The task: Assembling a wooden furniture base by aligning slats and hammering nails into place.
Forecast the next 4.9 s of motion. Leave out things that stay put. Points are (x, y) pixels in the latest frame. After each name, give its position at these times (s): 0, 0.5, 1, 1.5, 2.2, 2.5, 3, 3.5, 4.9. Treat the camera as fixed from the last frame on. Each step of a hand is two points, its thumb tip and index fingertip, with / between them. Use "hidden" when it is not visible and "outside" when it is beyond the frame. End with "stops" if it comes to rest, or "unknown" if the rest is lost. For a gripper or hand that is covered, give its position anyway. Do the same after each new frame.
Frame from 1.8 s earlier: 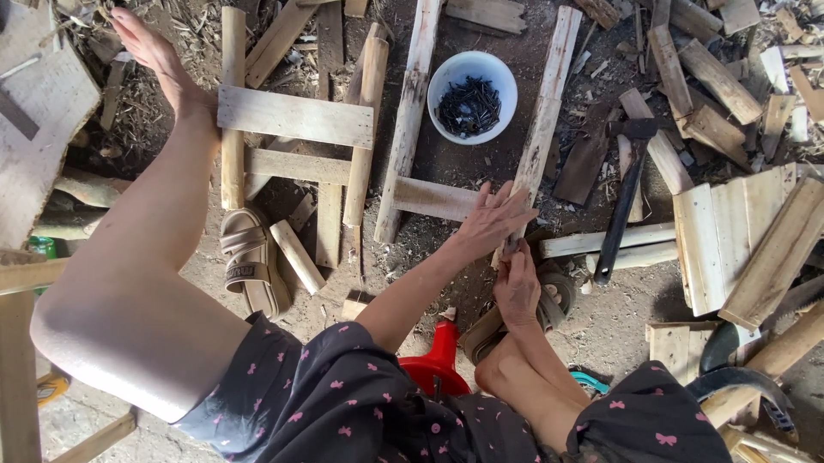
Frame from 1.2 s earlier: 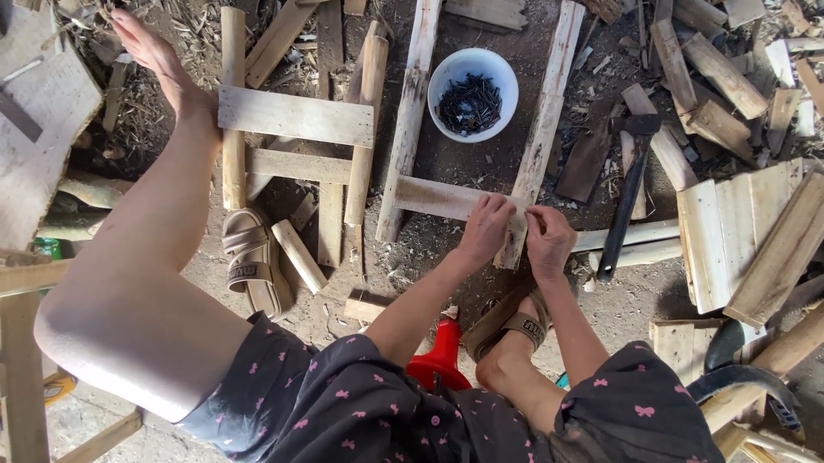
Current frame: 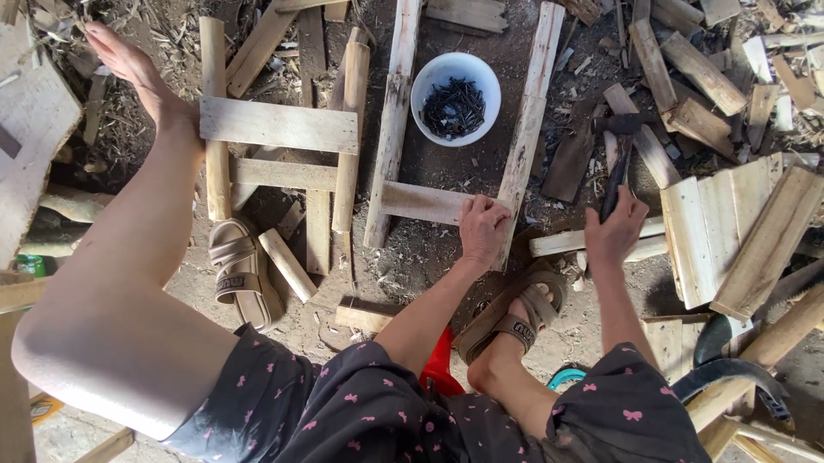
black claw hammer: (614, 183) (620, 193) (553, 261) (552, 255) (561, 256) (549, 256) (547, 258) (541, 253) (554, 274)
left hand: (509, 217)/(506, 218) (508, 217)/(506, 218) (502, 215)/(500, 223) (505, 213)/(496, 225) (505, 212)/(495, 224) (501, 216)/(508, 218) (501, 218)/(498, 224) (491, 223)/(496, 206) (511, 225)/(500, 210)
right hand: (587, 211)/(619, 187) (598, 215)/(614, 212) (541, 265)/(555, 268) (545, 257)/(554, 256) (555, 258)/(562, 260) (542, 258)/(553, 260) (540, 260)/(551, 263) (542, 256)/(546, 263) (553, 277)/(550, 282)

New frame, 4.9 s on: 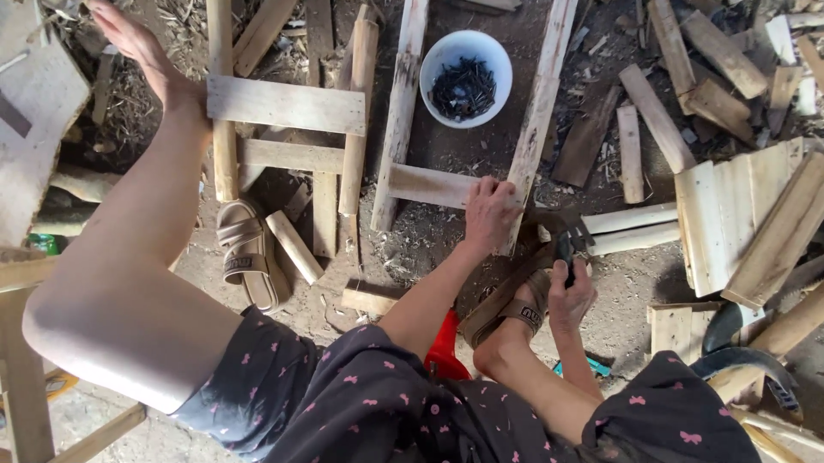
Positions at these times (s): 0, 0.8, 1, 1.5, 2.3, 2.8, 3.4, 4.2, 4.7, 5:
black claw hammer: (565, 257) (557, 264) (562, 263) (551, 246) (554, 245) (560, 247) (594, 268) (581, 266) stops
left hand: (522, 209)/(511, 192) (504, 210)/(509, 195) (504, 209)/(511, 196) (499, 205)/(511, 195) (497, 208)/(511, 188) (497, 209)/(512, 190) (500, 209)/(513, 187) (398, 213)/(383, 180) (320, 185)/(290, 163) (240, 188)/(205, 163)
right hand: (565, 261)/(561, 267) (570, 243)/(542, 252) (570, 247)/(549, 257) (545, 244)/(550, 243) (548, 242)/(554, 243) (551, 246)/(560, 246) (590, 247)/(606, 250) (793, 225)/(800, 211) (518, 181)/(522, 170) (376, 219)/(375, 216)

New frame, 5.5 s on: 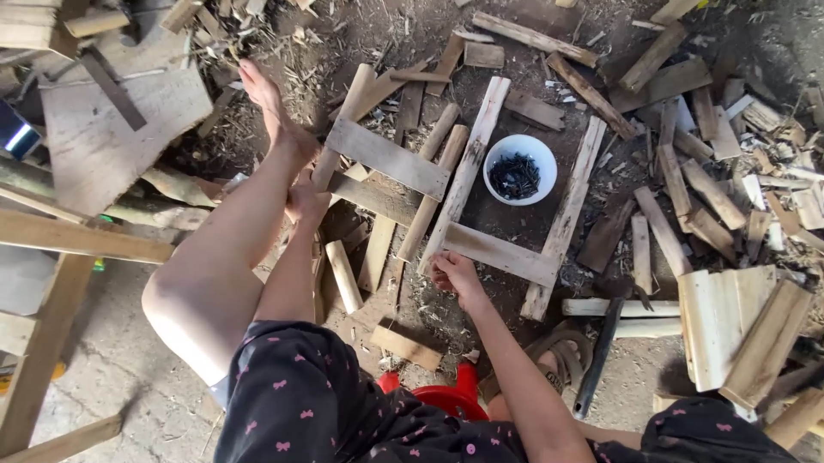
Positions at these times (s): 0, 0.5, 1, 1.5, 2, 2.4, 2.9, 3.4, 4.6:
wooden frame with two cross slats: (382, 171) (361, 133) (513, 206) (517, 219) (512, 220) stops
left hand: (327, 197)/(317, 178) (290, 180)/(275, 150) (450, 248)/(432, 219) (456, 253)/(444, 226) (453, 251)/(441, 227) (452, 252)/(444, 230) (462, 248)/(450, 231) (432, 228)/(438, 235) (458, 257)/(439, 247)
right hand: (436, 259)/(432, 259) (465, 248)/(462, 247) (561, 255)/(580, 248) (554, 262)/(577, 260) (552, 266)/(576, 263) (551, 266)/(576, 263) (549, 266)/(573, 263) (548, 262)/(573, 261) (540, 271)/(567, 264)

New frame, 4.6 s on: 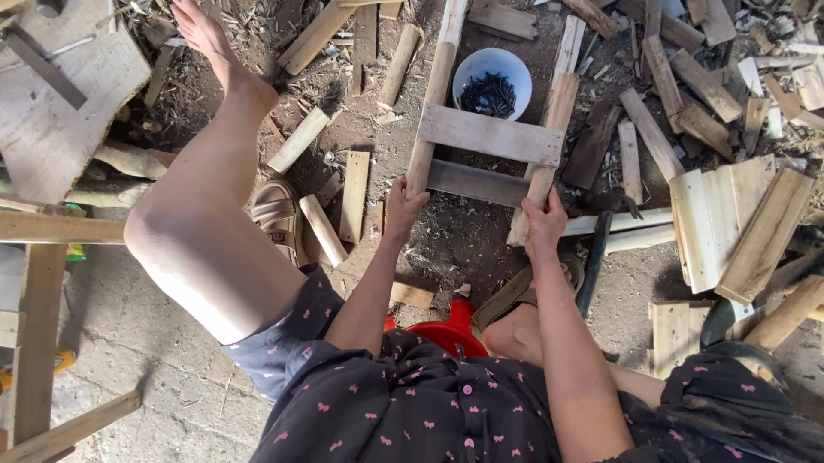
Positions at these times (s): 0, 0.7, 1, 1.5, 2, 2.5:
left hand: (435, 193)/(416, 186) (434, 191)/(418, 184) (438, 190)/(413, 170) (443, 195)/(412, 167) (439, 198)/(412, 165) (424, 190)/(405, 158)

